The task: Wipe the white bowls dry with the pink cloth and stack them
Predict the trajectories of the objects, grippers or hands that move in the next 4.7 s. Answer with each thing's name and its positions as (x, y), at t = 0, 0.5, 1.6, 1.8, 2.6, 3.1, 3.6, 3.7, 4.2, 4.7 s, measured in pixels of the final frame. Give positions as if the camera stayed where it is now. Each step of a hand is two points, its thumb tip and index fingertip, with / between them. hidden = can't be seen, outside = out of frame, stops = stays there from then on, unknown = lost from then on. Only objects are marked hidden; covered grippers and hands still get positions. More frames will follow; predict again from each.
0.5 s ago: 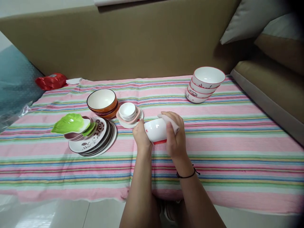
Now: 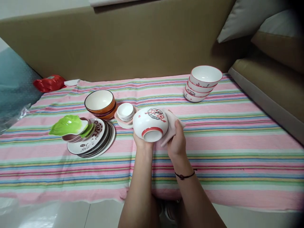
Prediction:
white bowl with red base and floral pattern: (151, 124) (151, 124) (160, 135) (161, 134) (171, 127) (173, 131) (170, 133) (169, 135) (165, 130) (161, 132)
pale pink cloth: (168, 124) (169, 125) (168, 129) (170, 127) hidden hidden (186, 121) (184, 123) (183, 121) (171, 125)
left hand: (137, 115)/(144, 112) (137, 121)/(141, 117) (152, 119)/(148, 132) (151, 119)/(147, 131) (154, 118)/(156, 123) (156, 115)/(153, 131) (158, 118)/(151, 134) (161, 120)/(153, 135) (148, 118)/(146, 135) (148, 118)/(147, 133)

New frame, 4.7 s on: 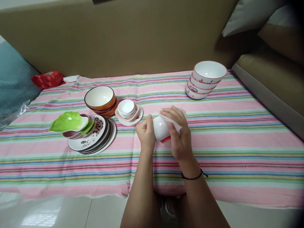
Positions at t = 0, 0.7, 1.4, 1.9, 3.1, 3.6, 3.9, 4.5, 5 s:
white bowl with red base and floral pattern: (163, 129) (157, 129) (157, 125) (156, 122) (155, 124) (155, 124) (152, 120) (159, 116) (160, 116)
pale pink cloth: (173, 122) (167, 121) (179, 119) (177, 121) (172, 129) (169, 130) (172, 127) (171, 136) (167, 141)
right hand: (170, 124)/(160, 112) (163, 127)/(154, 117) (180, 119)/(172, 107) (176, 122)/(168, 110) (173, 124)/(161, 126) (169, 125)/(158, 127) (179, 120)/(168, 115) (186, 120)/(177, 121) (179, 124)/(175, 125)

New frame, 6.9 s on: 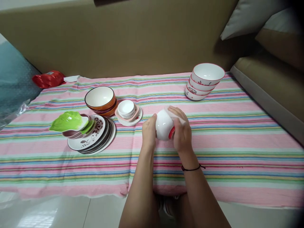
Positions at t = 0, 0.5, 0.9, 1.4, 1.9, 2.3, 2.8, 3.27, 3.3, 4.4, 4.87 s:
white bowl with red base and floral pattern: (164, 125) (160, 128) (162, 128) (159, 127) (165, 126) (177, 127) (159, 128) hidden hidden (157, 129) (164, 127)
pale pink cloth: (175, 118) (170, 119) (173, 122) (169, 118) (184, 121) (195, 120) (174, 118) (172, 117) (172, 117) (166, 122) (181, 136)
left hand: (155, 113)/(158, 122) (148, 112)/(150, 127) (147, 112)/(149, 129) (143, 113)/(147, 128) (143, 113)/(149, 123) (153, 111)/(159, 125) (139, 116)/(143, 130) unknown
right hand: (177, 119)/(167, 109) (170, 122)/(161, 110) (173, 124)/(165, 111) (169, 121)/(159, 111) (189, 114)/(177, 107) (196, 118)/(187, 110) (169, 126)/(160, 112) (157, 132)/(150, 116) (157, 132)/(150, 116) (164, 126)/(157, 112) (184, 119)/(173, 116)

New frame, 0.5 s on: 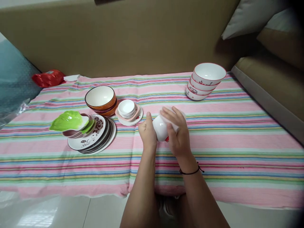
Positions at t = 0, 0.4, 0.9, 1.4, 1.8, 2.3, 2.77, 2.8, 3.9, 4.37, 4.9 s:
white bowl with red base and floral pattern: (161, 128) (163, 128) (160, 127) (166, 125) (178, 126) (160, 128) hidden hidden (158, 129) (165, 127) (178, 127)
pale pink cloth: (171, 119) (174, 121) (170, 118) (185, 120) (196, 120) (176, 118) (174, 117) (173, 117) (167, 121) (182, 135) (179, 125)
left hand: (149, 111)/(151, 127) (148, 111)/(150, 129) (144, 113)/(148, 128) (144, 113)/(150, 123) (154, 110)/(161, 125) (140, 116)/(144, 130) unknown
right hand: (171, 122)/(163, 110) (174, 124)/(166, 110) (170, 121)/(161, 111) (190, 114)/(178, 106) (198, 117)/(188, 110) (170, 125)/(161, 111) (158, 132)/(151, 115) (158, 131)/(151, 115) (166, 125)/(158, 112) (185, 118)/(174, 116) unknown

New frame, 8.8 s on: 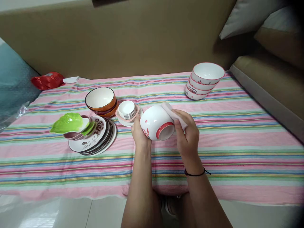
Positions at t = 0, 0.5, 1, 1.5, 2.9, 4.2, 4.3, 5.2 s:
white bowl with red base and floral pattern: (157, 122) (155, 122) (153, 121) (153, 122) (163, 126) (159, 124) (158, 124) (154, 122)
pale pink cloth: (174, 116) (172, 123) (173, 120) (166, 116) (180, 114) (178, 115) (175, 115) (179, 127)
left hand: (139, 113)/(142, 112) (138, 115)/(140, 113) (139, 113)/(143, 109) (137, 114)/(142, 111) (145, 112)/(148, 121) (140, 114)/(142, 112) stops
right hand: (176, 122)/(171, 112) (171, 123)/(164, 117) (172, 122)/(169, 115) (165, 128)/(161, 119) (183, 116)/(174, 105) (182, 115)/(173, 104) (176, 120)/(168, 106) (181, 121)/(170, 117)

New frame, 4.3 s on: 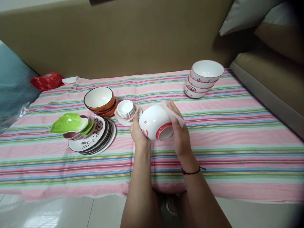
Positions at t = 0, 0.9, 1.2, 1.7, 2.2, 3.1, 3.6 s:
white bowl with red base and floral pattern: (156, 123) (153, 121) (152, 121) (151, 119) (160, 127) (170, 127) hidden
pale pink cloth: (173, 114) (177, 126) (166, 126) (178, 126) (171, 114) (195, 116) (170, 115)
left hand: (138, 114)/(140, 112) (136, 114)/(139, 111) (135, 114)/(138, 112) (135, 114)/(137, 110) (146, 113)/(149, 122) (151, 111)/(157, 117) unknown
right hand: (174, 119)/(166, 105) (179, 120)/(168, 116) (166, 131)/(156, 129) (183, 117)/(174, 114) (171, 119)/(164, 106) (195, 113)/(183, 113) (152, 129)/(147, 111)

